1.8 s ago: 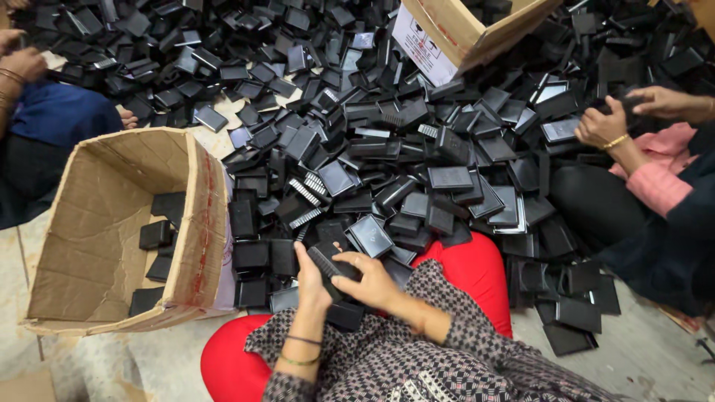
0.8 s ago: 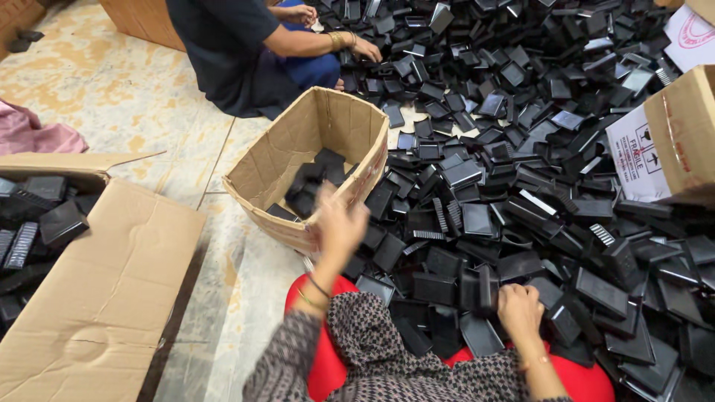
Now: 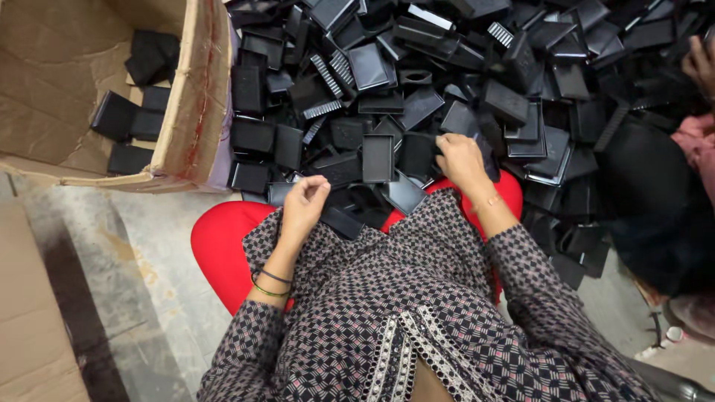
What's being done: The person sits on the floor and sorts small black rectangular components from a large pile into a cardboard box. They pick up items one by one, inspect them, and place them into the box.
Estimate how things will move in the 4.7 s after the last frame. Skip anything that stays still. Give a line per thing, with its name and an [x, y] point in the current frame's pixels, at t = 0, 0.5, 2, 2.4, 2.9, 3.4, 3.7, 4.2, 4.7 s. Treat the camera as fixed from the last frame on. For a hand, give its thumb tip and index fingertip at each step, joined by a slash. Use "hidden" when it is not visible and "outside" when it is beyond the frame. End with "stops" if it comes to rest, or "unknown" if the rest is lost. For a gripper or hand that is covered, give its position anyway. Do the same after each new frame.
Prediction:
black plastic case: [342, 222] [357, 215] [340, 150] [347, 151] [336, 156] [342, 136] [346, 136] [344, 146] [352, 187]
left hand: [327, 184]/[324, 178] [338, 180]/[374, 189] [307, 130]/[325, 115] [320, 134]/[333, 121] [331, 140]/[325, 116] [358, 156]/[339, 139] [356, 156]/[338, 140] [331, 144]/[315, 134] [346, 167]/[334, 169]
right hand: [441, 150]/[443, 137] [371, 189]/[365, 180] [350, 173]/[350, 138] [352, 178]/[352, 147] [366, 159]/[350, 151] [371, 151]/[360, 139] [369, 156]/[356, 145] [368, 161]/[359, 152] [356, 171]/[346, 168]

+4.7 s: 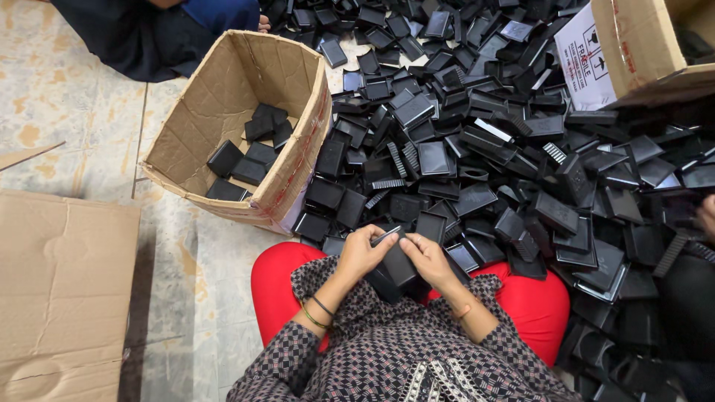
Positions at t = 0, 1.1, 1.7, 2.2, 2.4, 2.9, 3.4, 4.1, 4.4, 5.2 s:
black plastic case: [397, 258] [198, 141] [229, 153] stops
black plastic case half: hidden [392, 239] [379, 235] [359, 254] [383, 261] [390, 253] [412, 234] [386, 244] [389, 247] [263, 110]
black plastic case half with ribbed edge: hidden hidden hidden [429, 171] [455, 217] [459, 210] [424, 232] [392, 243] [392, 243] [263, 109]
left hand: [396, 238]/[385, 238] [223, 135]/[181, 129] [352, 208]/[373, 189] [354, 219]/[362, 223] [384, 226]/[390, 231] [386, 212]/[396, 223] [405, 207]/[415, 203] [354, 200]/[387, 204] [370, 212]/[370, 225] [379, 224]/[367, 193]
right hand: [403, 244]/[395, 240] [420, 186]/[434, 175] [403, 207]/[397, 218] [434, 182]/[444, 167] [464, 241]/[470, 222] [451, 232]/[469, 210] [419, 244]/[423, 219] [388, 265]/[396, 232] [389, 260]/[393, 242] [395, 213]/[397, 215]

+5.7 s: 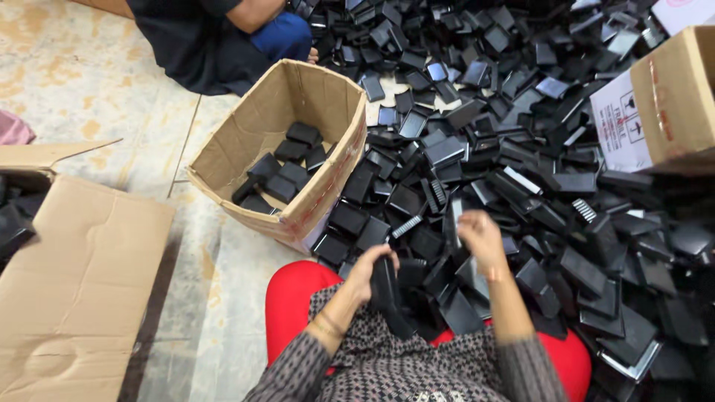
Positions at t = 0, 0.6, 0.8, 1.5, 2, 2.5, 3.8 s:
black plastic case half: [384, 280] [408, 252] [412, 262] [401, 280] [267, 160] [264, 167] [264, 167]
black plastic case half: [455, 223] [428, 254] [419, 264] [404, 279] [267, 160] [264, 167] [264, 167]
black plastic case with ribbed edge: hidden hidden hidden hidden [442, 281] [422, 272] [410, 267]
left hand: [390, 244]/[398, 255] [402, 218]/[420, 223] [407, 228]/[417, 229] [407, 257]/[401, 250] [341, 179]/[309, 160] [419, 253]/[427, 243] [422, 271]/[413, 249]
right hand: [458, 227]/[459, 217] [425, 277]/[435, 250] [413, 286]/[423, 259] [412, 288]/[410, 268] [453, 270]/[459, 259] [428, 270]/[430, 274] [421, 287]/[418, 275]

